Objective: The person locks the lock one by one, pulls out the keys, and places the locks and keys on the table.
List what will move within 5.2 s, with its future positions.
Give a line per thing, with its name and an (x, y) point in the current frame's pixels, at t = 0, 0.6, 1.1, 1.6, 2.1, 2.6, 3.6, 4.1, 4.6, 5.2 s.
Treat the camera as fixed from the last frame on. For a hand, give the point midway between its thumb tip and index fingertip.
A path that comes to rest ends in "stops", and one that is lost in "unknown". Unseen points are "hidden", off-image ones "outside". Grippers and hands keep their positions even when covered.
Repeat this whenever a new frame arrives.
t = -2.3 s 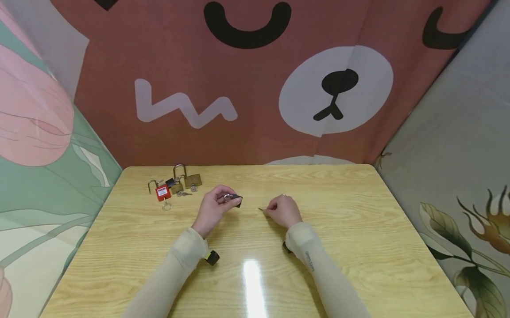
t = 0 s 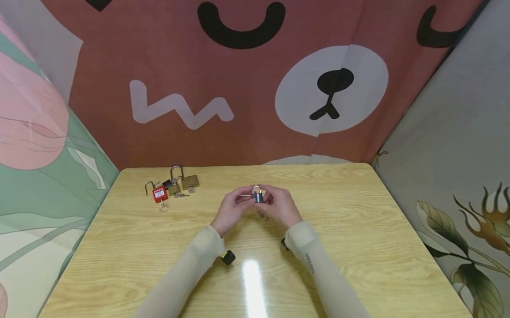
left hand: (257, 194) (259, 194) (259, 197) (259, 202) (260, 204) (261, 205) (259, 202) (239, 212) (208, 198) (195, 180)
right hand: (258, 196) (263, 195) (262, 198) (262, 202) (262, 204) (261, 205) (265, 199) (271, 205) (269, 206) (255, 205)

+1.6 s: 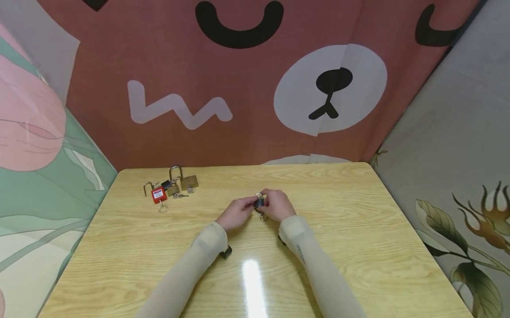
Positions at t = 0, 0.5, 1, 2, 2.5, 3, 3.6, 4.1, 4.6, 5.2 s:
left hand: (258, 202) (259, 204) (260, 205) (258, 202) (239, 213) (208, 199) (194, 181) (197, 182) (197, 184) (203, 179)

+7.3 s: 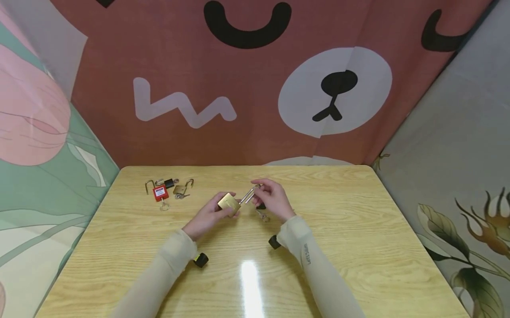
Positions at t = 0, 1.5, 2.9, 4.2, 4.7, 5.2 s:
large brass padlock: (232, 201) (231, 206) (244, 216) (237, 198) stops
silver keys of large brass padlock: hidden hidden (234, 227) (248, 212) stops
left hand: (236, 201) (240, 196) (251, 213) (243, 195) stops
right hand: (254, 186) (249, 203) (256, 189) (248, 214) stops

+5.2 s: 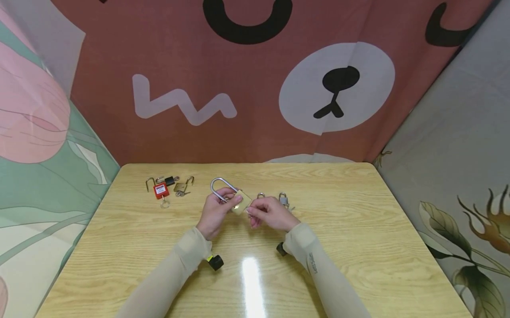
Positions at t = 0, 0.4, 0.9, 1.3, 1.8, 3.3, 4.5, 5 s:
large brass padlock: (237, 200) (238, 197) (219, 188) (222, 191) (223, 192) (242, 196) stops
left hand: (243, 195) (242, 194) (224, 183) (225, 185) (227, 186) (245, 189) (240, 200) (240, 200)
right hand: (250, 215) (252, 216) (262, 216) (256, 213) (250, 212) (244, 201) stops

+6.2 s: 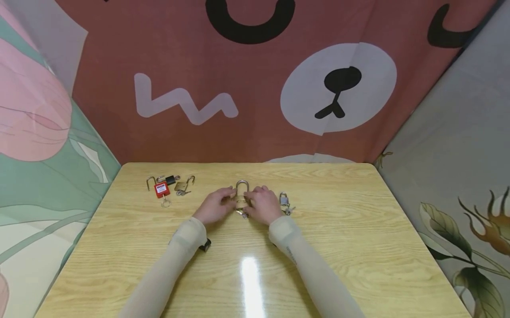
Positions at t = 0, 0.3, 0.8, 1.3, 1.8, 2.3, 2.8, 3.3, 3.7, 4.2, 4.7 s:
small brass padlock: (182, 185) (182, 185) (187, 186) (198, 186) (228, 193) (237, 202) (238, 203) (238, 201) (239, 201) (239, 200) (240, 196)
silver keys of small brass padlock: (182, 193) hidden hidden hidden hidden (225, 202) hidden hidden hidden hidden hidden
left hand: (237, 195) (201, 178) (188, 189) (201, 186) (231, 195) (241, 201) (242, 208) (244, 204) stops
right hand: (246, 201) (250, 198) (256, 194) (258, 194) (247, 194) (247, 198) (248, 201) (250, 198) (248, 199) (248, 200) (247, 192)

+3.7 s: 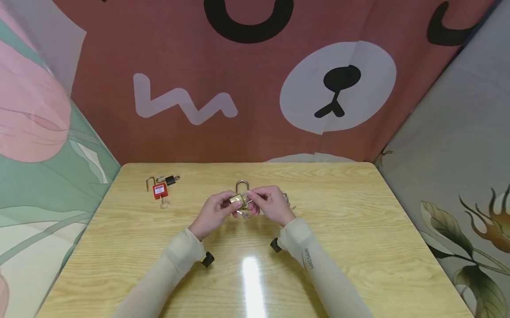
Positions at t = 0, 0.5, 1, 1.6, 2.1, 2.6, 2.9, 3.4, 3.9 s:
small brass padlock: (238, 201) (238, 200) (239, 196) (235, 195) (235, 197) (234, 199) (238, 200) (223, 196) (226, 197)
silver keys of small brass padlock: hidden hidden hidden (240, 205) (246, 209) (245, 204) (253, 206) (283, 183) (282, 185)
left hand: (245, 202) (246, 203) (244, 200) (237, 194) (238, 196) (240, 199) (243, 199) (229, 196) (232, 198)
right hand: (248, 199) (247, 199) (247, 192) (242, 207) (243, 204) (246, 203) (251, 203) (283, 180) (283, 180)

